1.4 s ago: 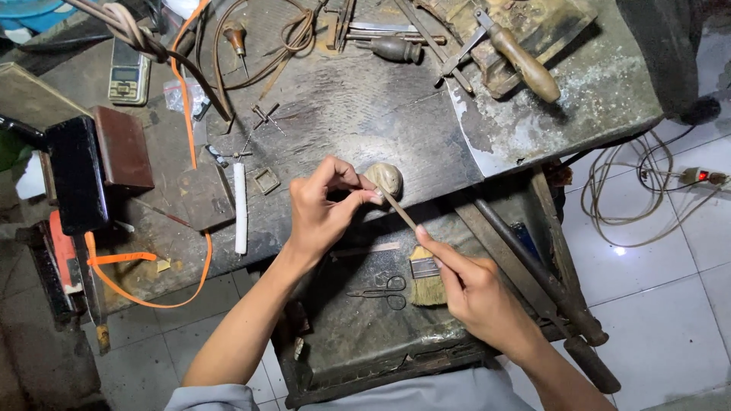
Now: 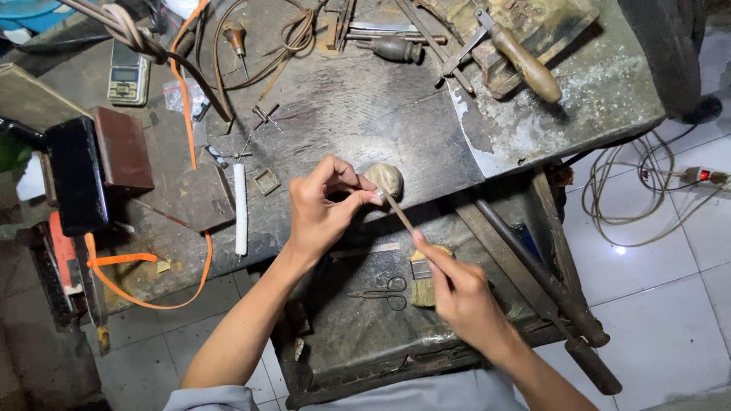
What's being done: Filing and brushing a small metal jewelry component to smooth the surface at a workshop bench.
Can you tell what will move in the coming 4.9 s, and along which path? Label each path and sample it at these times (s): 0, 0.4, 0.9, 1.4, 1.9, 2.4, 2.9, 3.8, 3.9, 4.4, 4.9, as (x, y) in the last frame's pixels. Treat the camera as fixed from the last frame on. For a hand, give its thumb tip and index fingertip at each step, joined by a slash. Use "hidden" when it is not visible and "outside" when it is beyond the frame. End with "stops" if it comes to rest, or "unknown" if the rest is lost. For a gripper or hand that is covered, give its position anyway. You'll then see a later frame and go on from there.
needle file with red handle: (408, 224) (393, 206) (399, 214) (401, 220) (425, 163) (393, 145) stops
paintbrush with yellow handle: (424, 276) (424, 276) (424, 276) (424, 276) (424, 276) (424, 276) (396, 232) (382, 203) (405, 199) (394, 207) (420, 185)
small silver ring piece: (379, 195) (377, 194) (379, 195) (377, 195) (379, 206) (363, 212) (356, 206) (345, 198) (345, 197) (341, 199) (338, 196)
left hand: (380, 192)/(353, 185) (381, 192)/(353, 183) (383, 193)/(353, 185) (382, 191)/(352, 185) (381, 203)/(378, 195) (367, 214)/(360, 204) (358, 213)/(348, 184) (349, 200)/(340, 179) (352, 205)/(339, 184) (354, 204)/(333, 191) (350, 203)/(332, 194)
right hand: (431, 270)/(411, 245) (413, 243)/(394, 218) (416, 251)/(400, 224) (417, 254)/(403, 233) (444, 187)/(438, 170) (426, 303)/(434, 239) (427, 245)/(435, 214) (404, 212)/(413, 186) (420, 215)/(444, 183) (416, 216)/(433, 183) (435, 192)/(452, 160)

